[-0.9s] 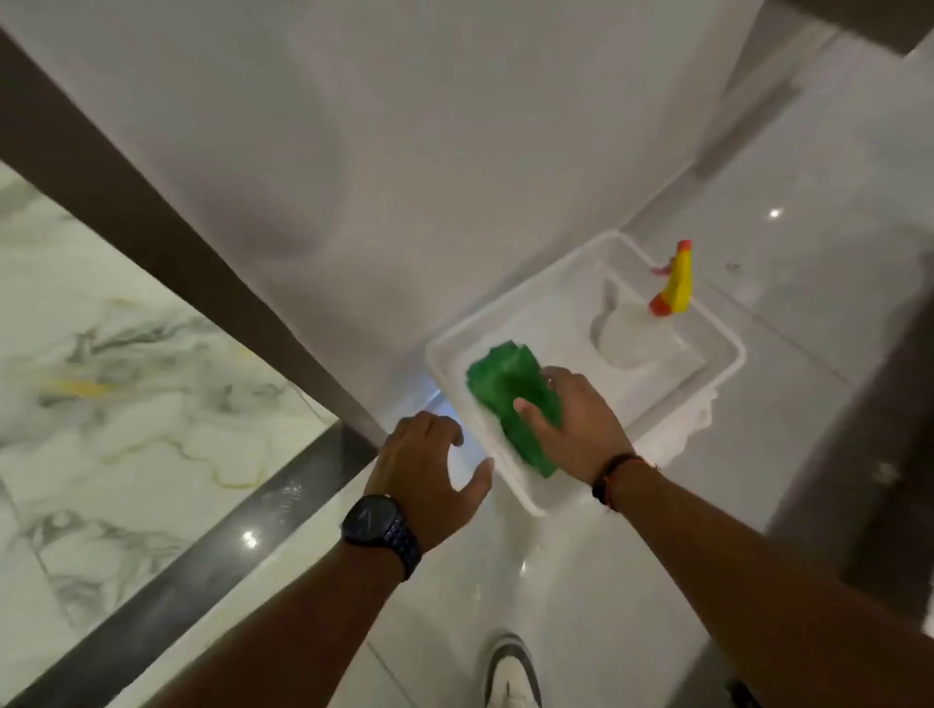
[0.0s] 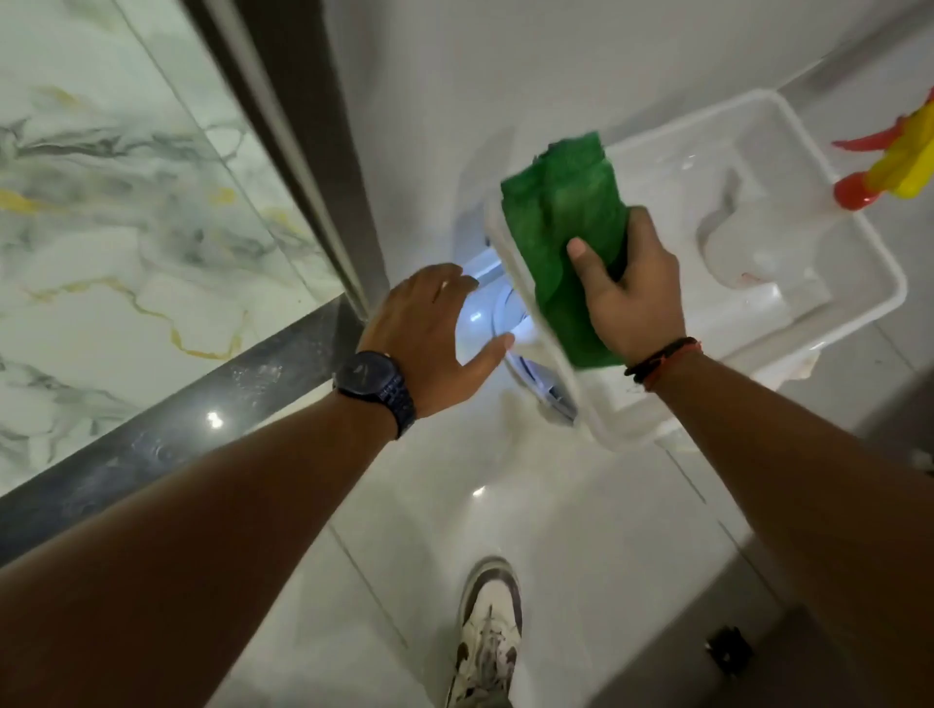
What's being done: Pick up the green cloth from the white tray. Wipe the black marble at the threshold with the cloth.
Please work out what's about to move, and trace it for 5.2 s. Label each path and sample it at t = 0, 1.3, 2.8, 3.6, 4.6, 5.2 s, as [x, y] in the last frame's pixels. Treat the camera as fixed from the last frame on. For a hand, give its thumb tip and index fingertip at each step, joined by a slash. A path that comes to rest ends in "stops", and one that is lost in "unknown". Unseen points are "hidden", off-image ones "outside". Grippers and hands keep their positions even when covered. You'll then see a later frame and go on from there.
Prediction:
green cloth: [569, 248] [272, 364] [301, 379] [234, 441] [203, 421] [104, 499]
left hand: [504, 336]/[470, 283] [231, 462]/[184, 443] [188, 481]/[132, 477] [142, 526]/[77, 541] [70, 571]/[5, 598] [38, 580]/outside
right hand: [576, 236]/[599, 239] [244, 378]/[240, 349] [286, 392]/[275, 368] [231, 467]/[204, 453] [188, 444]/[169, 421] [104, 530]/[74, 519]

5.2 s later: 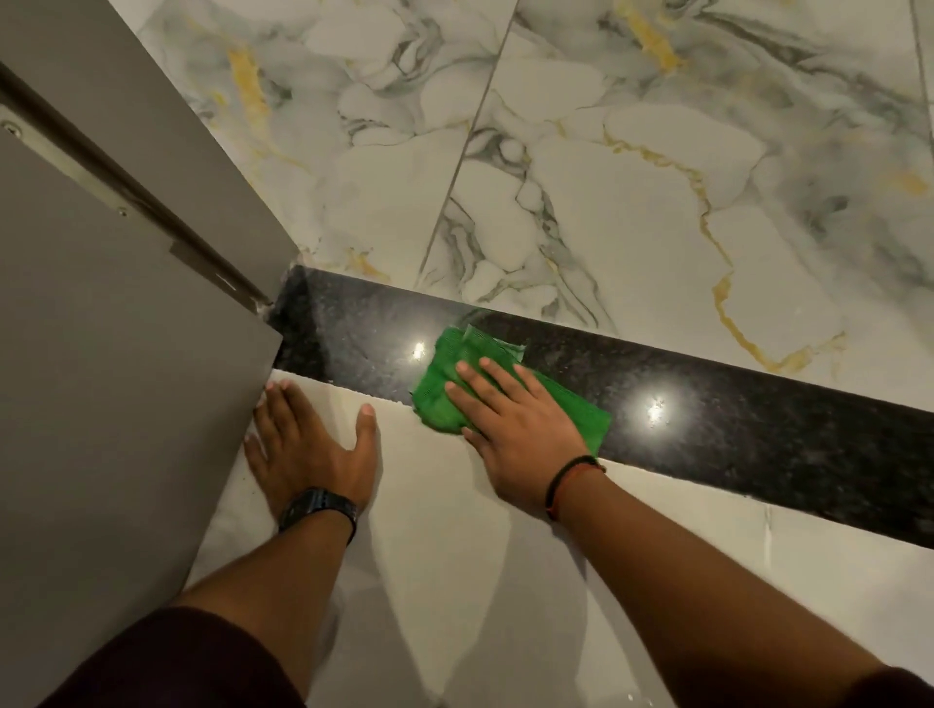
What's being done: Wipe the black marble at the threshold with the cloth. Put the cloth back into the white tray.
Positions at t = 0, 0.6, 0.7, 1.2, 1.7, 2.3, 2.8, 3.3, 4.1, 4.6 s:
green cloth: [502, 394] [387, 340] [405, 359] [367, 332] [555, 351] [776, 428] outside [904, 650] hidden hidden
left hand: [365, 411]/[284, 386] [359, 420]/[283, 385] [359, 421]/[283, 388] [369, 420]/[284, 386] [383, 416]/[296, 382] [601, 511]/[510, 439] [725, 545]/[650, 451] [758, 652]/[717, 534] unknown
right hand: [469, 429]/[454, 383] [351, 375]/[334, 336] [381, 395]/[357, 362] [334, 366]/[315, 330] [513, 360]/[507, 320] [728, 431]/[727, 385] outside [927, 642]/outside unknown

